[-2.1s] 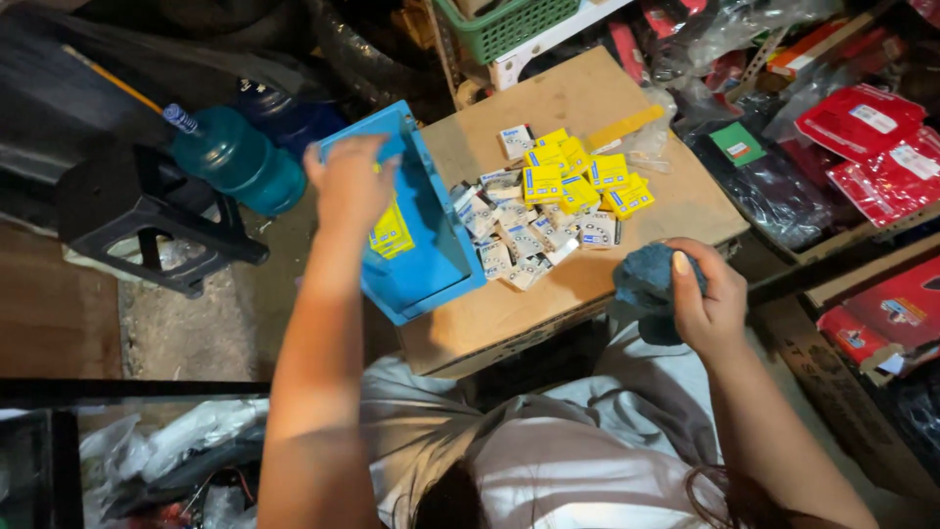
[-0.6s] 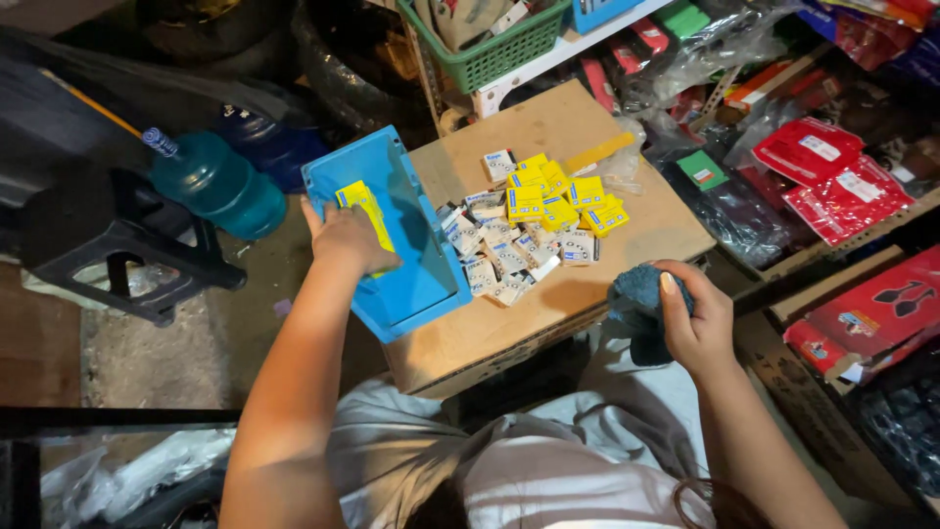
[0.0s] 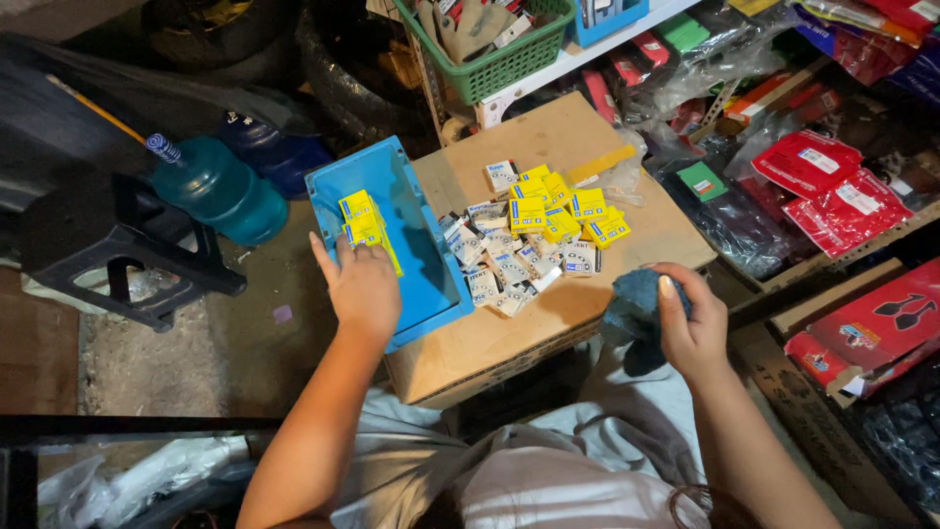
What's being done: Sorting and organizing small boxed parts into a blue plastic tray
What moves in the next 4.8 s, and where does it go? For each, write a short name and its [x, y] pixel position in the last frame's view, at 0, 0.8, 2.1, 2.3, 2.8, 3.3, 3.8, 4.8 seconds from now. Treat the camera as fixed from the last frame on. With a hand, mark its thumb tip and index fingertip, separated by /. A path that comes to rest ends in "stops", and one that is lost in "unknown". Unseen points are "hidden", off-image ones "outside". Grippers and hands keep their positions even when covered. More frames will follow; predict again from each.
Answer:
blue-gray cloth: [639, 312] [625, 312] [557, 335] [547, 307] [566, 416] [626, 304] [624, 305] [615, 304]
small yellow box: [361, 253] [488, 307] [488, 343] [532, 370] [540, 368] [512, 282] [573, 169] [570, 203]
left hand: [373, 268]/[372, 252] [519, 342]/[485, 282] [509, 361]/[489, 301] [549, 404]/[531, 334] [556, 391]/[547, 338] [534, 310]/[511, 253] [591, 183]/[576, 150] [381, 199]/[370, 186]
right hand: [666, 285]/[653, 271] [676, 265]/[683, 246] [511, 361]/[508, 347] [546, 317]/[545, 304] [539, 378]/[531, 351] [645, 249]/[638, 248] [627, 256]/[626, 253] [627, 256]/[626, 253]

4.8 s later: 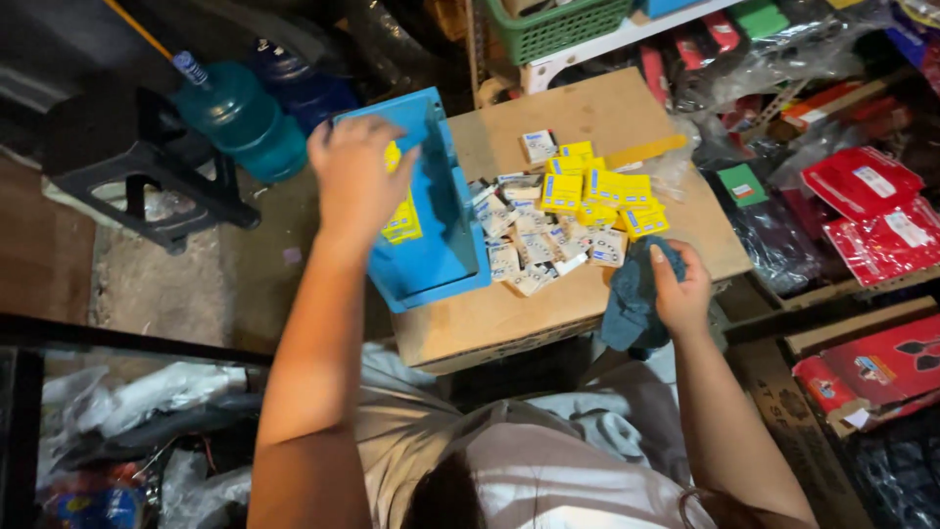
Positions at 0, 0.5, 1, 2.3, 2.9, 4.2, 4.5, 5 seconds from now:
blue-gray cloth: [636, 298] [639, 304] [638, 300] [538, 365] [552, 389] [602, 323] [608, 320] [609, 320]
small yellow box: hidden [397, 194] [427, 198] [553, 390] [545, 357] [584, 167] [579, 101] [600, 133]
left hand: [413, 155]/[404, 139] [395, 224]/[378, 178] [436, 225]/[407, 185] [548, 389]/[557, 362] [555, 378]/[545, 330] [587, 189]/[587, 139] [573, 117]/[570, 88] [594, 129]/[589, 126]
right hand: [658, 251]/[658, 248] [659, 251]/[662, 247] [659, 249]/[663, 245] [532, 344]/[551, 355] [551, 310]/[528, 311] [596, 286]/[597, 282] [602, 287]/[602, 282] [606, 288]/[603, 285]

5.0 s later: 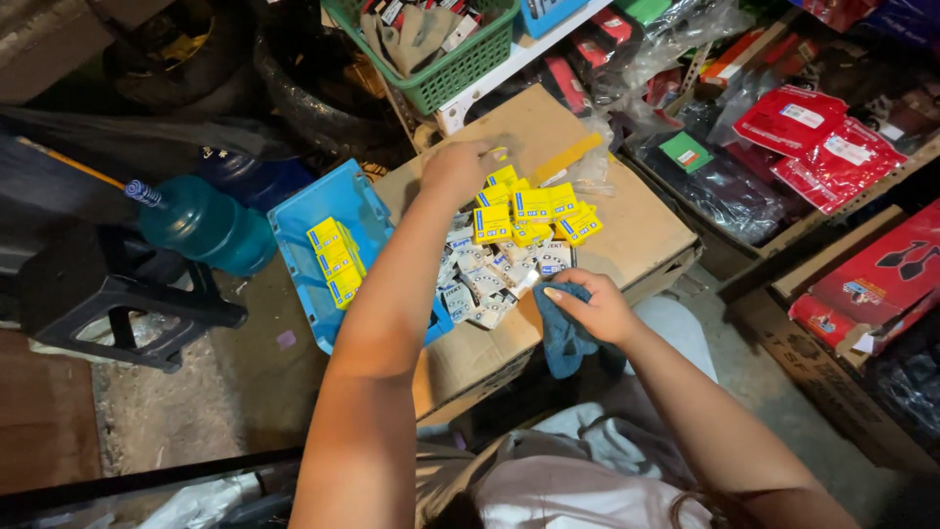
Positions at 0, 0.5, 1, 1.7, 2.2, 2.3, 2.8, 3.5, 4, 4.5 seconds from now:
blue-gray cloth: [564, 328] [565, 327] [560, 324] [560, 327] [558, 318] [549, 330] [437, 412] [507, 409] [516, 384] [650, 261]
small yellow box: [501, 156] [521, 173] [503, 166] stops
small yellow box: hidden hidden hidden [343, 232] [358, 292] [404, 356] [433, 378] [460, 394] [450, 374] [622, 240]
left hand: [498, 153]/[497, 149] [520, 162]/[514, 165] [330, 211]/[330, 204] [349, 238]/[323, 226] [369, 314]/[356, 285] [413, 378]/[399, 336] [453, 415]/[438, 361] [497, 418]/[471, 359] [485, 400]/[446, 342] [437, 387]/[412, 343]
right hand: [552, 297]/[549, 295] [556, 296]/[553, 291] [552, 292]/[552, 286] [551, 289]/[550, 289] [562, 277]/[555, 273] [561, 300]/[550, 289] [442, 420]/[439, 407] [489, 337]/[467, 350] [505, 369]/[493, 327] [628, 261]/[646, 220]

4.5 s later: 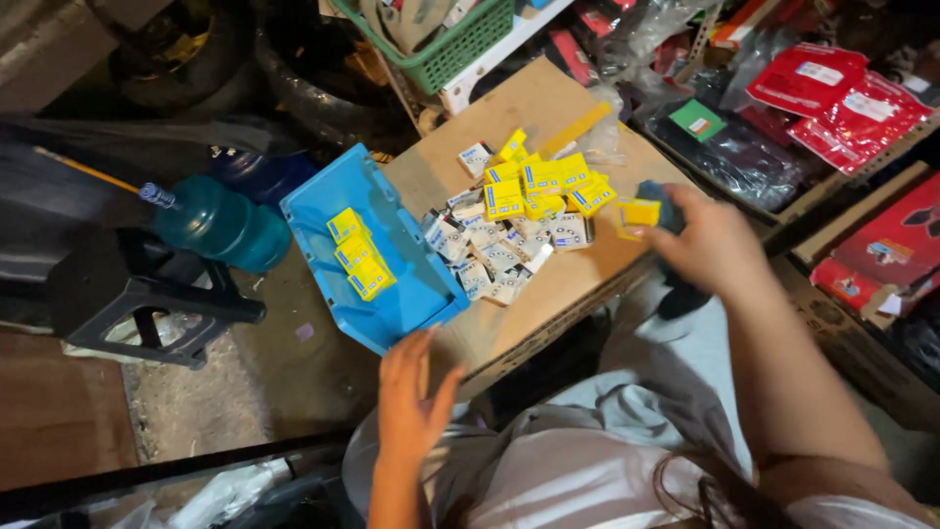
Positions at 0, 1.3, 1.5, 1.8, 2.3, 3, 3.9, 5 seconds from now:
blue-gray cloth: [668, 235] [667, 268] [665, 263] [718, 239] [548, 285] [546, 330] [547, 363] [616, 296]
small yellow box: hidden [368, 273] [367, 272] [367, 266] hidden hidden [531, 332] [518, 316]
left hand: [459, 373]/[432, 329] [377, 288]/[348, 268] [364, 283]/[345, 263] [376, 278]/[365, 276] [500, 353]/[494, 306] [497, 380]/[507, 348] [502, 351]/[492, 332] [541, 340]/[509, 296]
right hand: [646, 236]/[662, 194] [650, 207]/[667, 212] [669, 204]/[673, 208] [791, 174]/[763, 173] [511, 377]/[498, 356] [533, 379]/[494, 346] [545, 308]/[535, 295] [594, 267]/[606, 239]

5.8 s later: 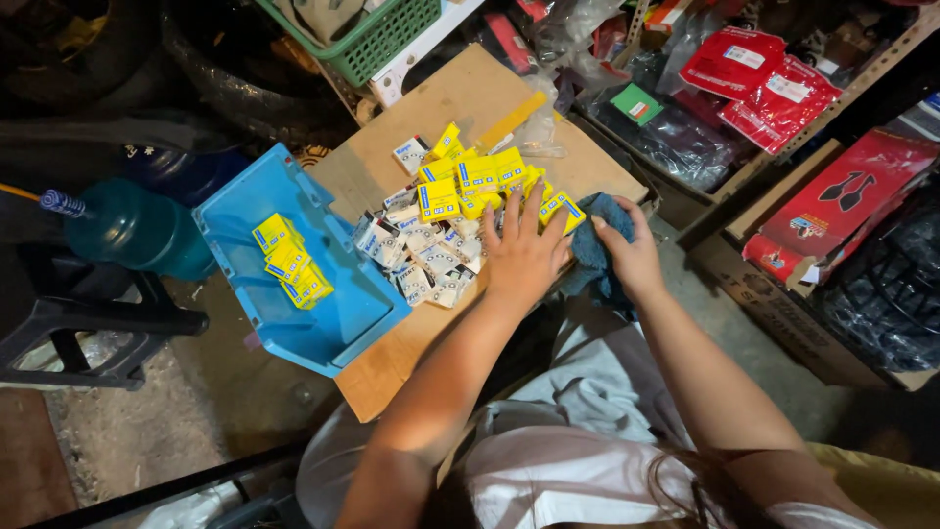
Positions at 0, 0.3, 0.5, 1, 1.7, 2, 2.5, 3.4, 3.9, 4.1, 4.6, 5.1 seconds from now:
blue-gray cloth: [599, 247] [599, 244] [604, 251] [607, 248] [496, 302] [480, 326] [504, 362] [555, 344] [590, 259] [587, 262] [594, 260] [597, 300]
small yellow box: hidden hidden hidden [282, 265] [323, 294] [348, 311] [409, 354] [488, 324] [561, 200] [546, 214] [544, 213] [528, 222]
left hand: [568, 236]/[561, 206] [535, 252]/[514, 205] [332, 221]/[309, 208] [305, 267]/[280, 249] [476, 365]/[450, 300] [458, 389]/[436, 318] [465, 349]/[425, 307] [508, 345]/[478, 296] [433, 352]/[417, 316] [411, 355]/[393, 324] [386, 354]/[376, 332] [306, 330]/[302, 322]
right hand: [593, 217]/[611, 194] [591, 221]/[609, 197] [593, 220]/[613, 198] [592, 214]/[607, 192] [465, 398]/[452, 359] [454, 385]/[437, 368] [482, 279]/[477, 288] [528, 323]/[520, 282] [577, 211]/[584, 186] [573, 214]/[572, 200] [572, 212]/[604, 224] [556, 247]/[559, 246]

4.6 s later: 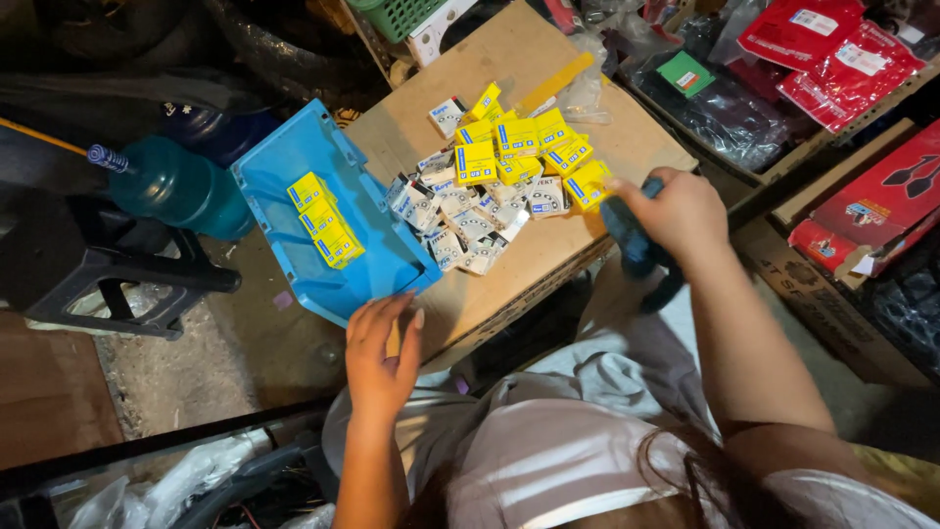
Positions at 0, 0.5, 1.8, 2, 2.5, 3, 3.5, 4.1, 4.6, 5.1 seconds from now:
blue-gray cloth: [634, 238] [635, 279] [622, 278] [620, 276] [559, 245] [468, 290] [507, 252] [475, 281] [512, 253] [573, 332]
small yellow box: hidden hidden [330, 226] [345, 228] [389, 248] [445, 264] [458, 289] [450, 299] [453, 292] [511, 274]
left hand: [421, 320]/[413, 297] [345, 290]/[342, 283] [350, 261]/[327, 233] [347, 249]/[321, 217] [409, 278]/[364, 237] [468, 308]/[438, 257] [469, 319]/[437, 270] [474, 311]/[447, 266] [469, 319]/[432, 268] [518, 308]/[492, 259]
right hand: [616, 186]/[648, 201] [596, 223]/[597, 222] [596, 232]/[608, 241] [595, 230]/[607, 240] [574, 234]/[577, 203] [474, 291]/[465, 281] [511, 247]/[504, 235] [480, 296]/[471, 284] [515, 252]/[505, 241] [547, 302]/[537, 304]

